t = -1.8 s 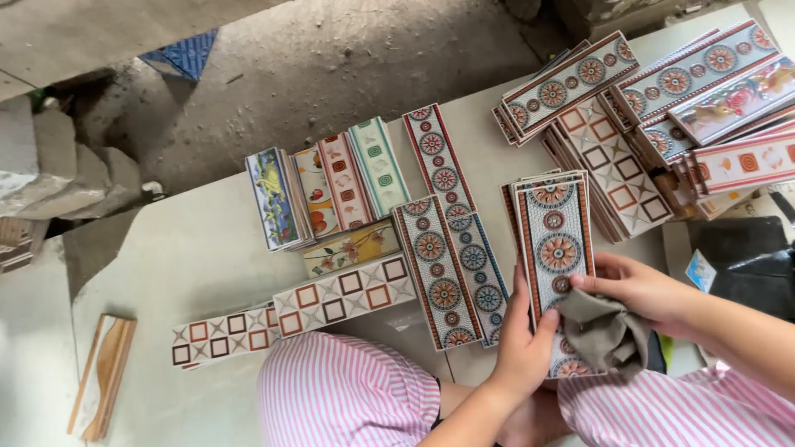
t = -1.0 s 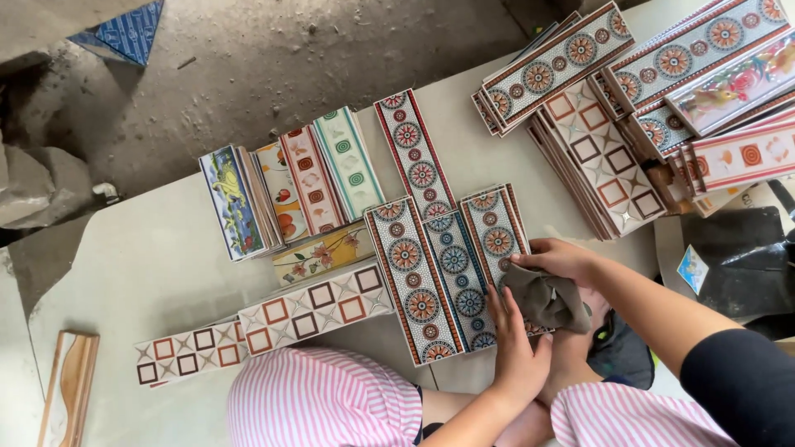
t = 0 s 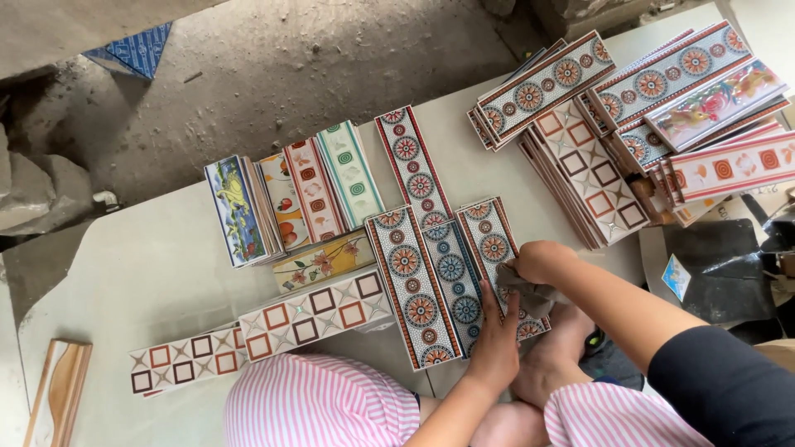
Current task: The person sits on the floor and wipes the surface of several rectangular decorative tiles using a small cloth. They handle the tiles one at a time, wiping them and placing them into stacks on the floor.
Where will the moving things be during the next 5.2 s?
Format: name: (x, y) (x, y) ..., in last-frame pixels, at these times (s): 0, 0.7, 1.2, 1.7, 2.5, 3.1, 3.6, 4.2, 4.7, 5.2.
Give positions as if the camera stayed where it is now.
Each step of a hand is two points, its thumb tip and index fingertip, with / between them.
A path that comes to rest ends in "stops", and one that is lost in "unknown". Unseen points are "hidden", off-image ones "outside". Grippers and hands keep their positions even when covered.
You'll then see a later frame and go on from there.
grey cloth: (527, 292) (519, 274) (676, 226) (654, 245) (650, 267) outside (489, 424) (440, 419) (496, 372) hidden
stack of orange medallion tiles: (502, 267) (504, 268) (530, 288) stops
white tile with squares and stars: (589, 173) (589, 173) (589, 173) (589, 173) (614, 175) (532, 348) (505, 395) outside outside outside
left hand: (510, 340)/(516, 291) (543, 337)/(512, 279) (466, 311)/(451, 269) (468, 311)/(451, 271) (471, 313)/(453, 273) (516, 332)/(553, 318) unknown
right hand: (519, 266)/(532, 279) (504, 255)/(519, 244) (598, 226)/(607, 179) (617, 208)/(597, 164) (626, 228)/(626, 215) outside/(579, 421) outside outside/(391, 420) (401, 376)/(465, 316) outside

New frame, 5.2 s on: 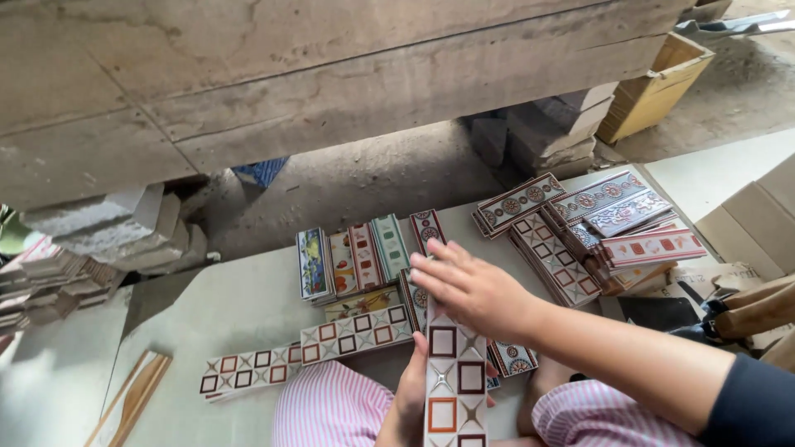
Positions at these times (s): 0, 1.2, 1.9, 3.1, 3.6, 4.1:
grey cloth: hidden (456, 253) (449, 304) (460, 278) hidden hidden
white tile with squares and stars: (456, 372) (447, 350) (456, 358) (456, 355) (449, 343) (456, 349)
left hand: (418, 334)/(484, 344) (427, 337)/(470, 344) (426, 336)/(484, 360) (421, 334)/(481, 352) (416, 331)/(465, 335) (416, 334)/(477, 354)
right hand: (432, 310)/(410, 278) (466, 282)/(453, 265) (455, 318)/(451, 313) (458, 289)/(473, 295) (452, 314)/(462, 317) (447, 344)/(461, 344)

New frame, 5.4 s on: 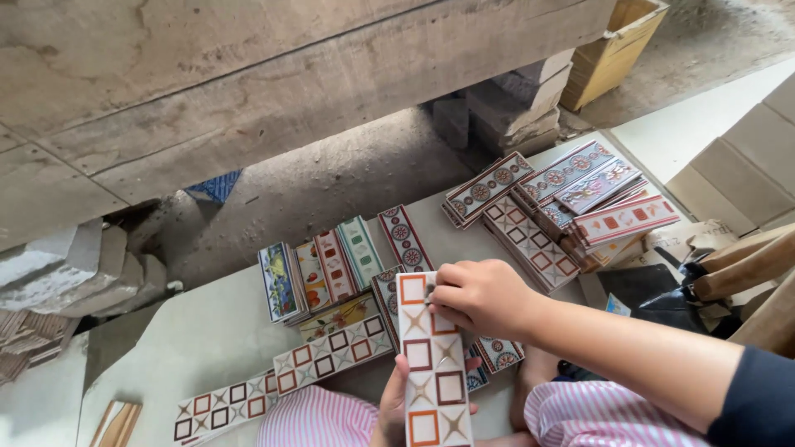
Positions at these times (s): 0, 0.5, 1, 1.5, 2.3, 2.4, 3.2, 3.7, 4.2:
grey cloth: (431, 293) (428, 333) hidden hidden (428, 344) (445, 290) (438, 324) (439, 328) (440, 331)
white tile with squares and stars: (434, 366) (423, 365) (423, 365) (417, 362) (441, 365) (455, 372) (455, 370) (449, 372) (458, 370)
left hand: (400, 355)/(453, 338) (390, 350)/(445, 336) (389, 343)/(451, 343) (385, 344)/(444, 336) (405, 341)/(453, 327) (418, 345)/(472, 337) (423, 341)/(462, 335) (419, 342)/(468, 341) (427, 344)/(464, 345)
right hand: (429, 308)/(446, 305) (432, 344)/(440, 346) (437, 417)/(445, 415) outside (431, 356)/(441, 351) (443, 311)/(450, 308) (442, 338)/(446, 335) (445, 331)/(444, 331) (441, 339)/(454, 331)

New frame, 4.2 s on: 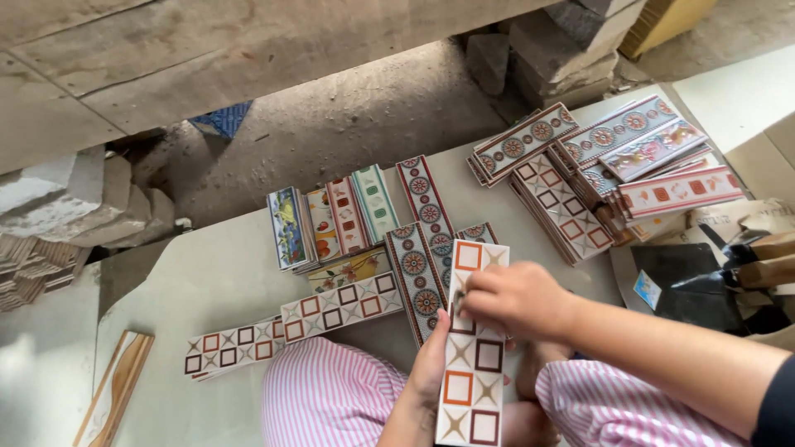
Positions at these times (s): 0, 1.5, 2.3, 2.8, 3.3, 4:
grey cloth: (461, 302) (467, 277) (473, 264) (477, 256) (440, 374) (452, 330)
white tile with squares and stars: (475, 340) (462, 331) (455, 331) (467, 337) (453, 328) (474, 344)
left hand: (444, 311)/(482, 314) (426, 304)/(479, 307) (424, 304)/(466, 310) (436, 309)/(488, 319) (418, 304)/(467, 304) (439, 310)/(474, 323)
right hand: (462, 310)/(477, 303) (470, 293)/(474, 289) (469, 330)/(471, 324) (473, 274)/(479, 269) (454, 380)/(464, 364) (466, 332)/(469, 329)

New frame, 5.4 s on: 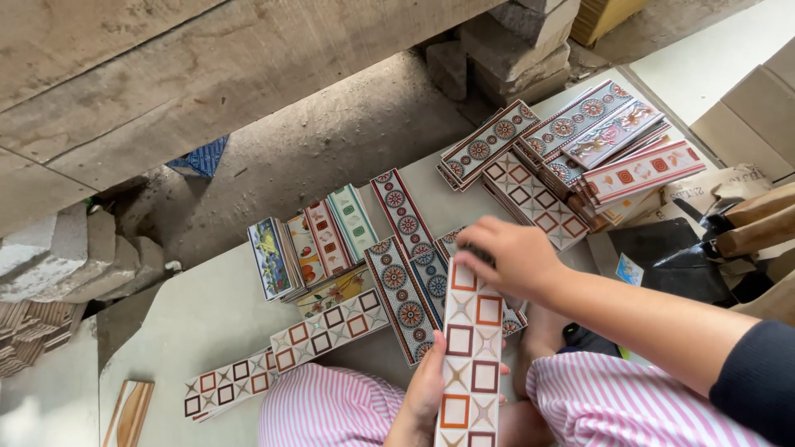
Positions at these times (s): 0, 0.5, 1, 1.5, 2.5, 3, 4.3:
grey cloth: (478, 256) (428, 328) (442, 339) hidden hidden hidden (485, 336)
white tile with squares and stars: (473, 358) (452, 348) (457, 351) (437, 334) (411, 319) (374, 334) (326, 343)
left hand: (439, 331)/(494, 338) (410, 324)/(453, 317) (417, 324)/(459, 311) (398, 320)/(460, 312) (375, 314)/(424, 300) (340, 324)/(383, 295) (313, 342)/(321, 329)
right hand: (460, 254)/(463, 243) (429, 345)/(442, 333) (423, 354)/(433, 331) (443, 424)/(444, 408) (433, 417)/(432, 406) (431, 394)/(441, 376) (439, 309)/(442, 314)

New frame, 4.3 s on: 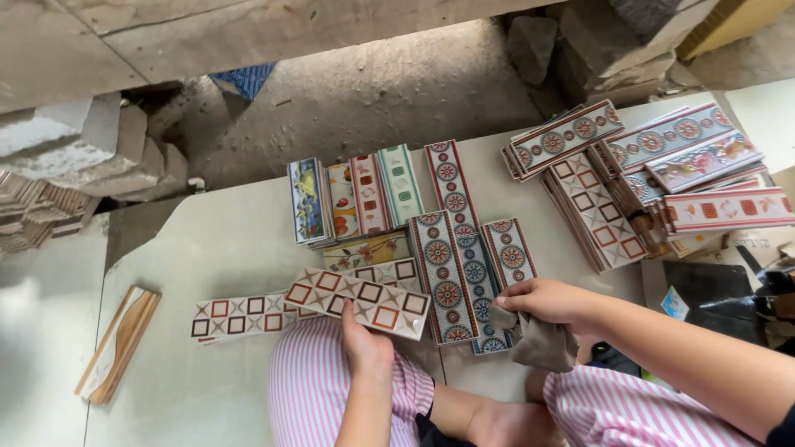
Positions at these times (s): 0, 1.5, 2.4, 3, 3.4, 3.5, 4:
grey cloth: (539, 339) (436, 351) (460, 349) (574, 288) (597, 270) (597, 261) (591, 282)
left hand: (347, 299)/(353, 287) (351, 311)/(353, 311) (354, 301)/(354, 302) (453, 307)/(456, 282) (532, 313)/(540, 298) (531, 321)/(539, 307) (545, 334)/(555, 325)
right hand: (496, 301)/(492, 305) (398, 334)/(406, 302) (421, 335)/(420, 314) (540, 267)/(533, 260) (598, 253)/(618, 229) (592, 257)/(619, 235) (586, 262)/(637, 238)

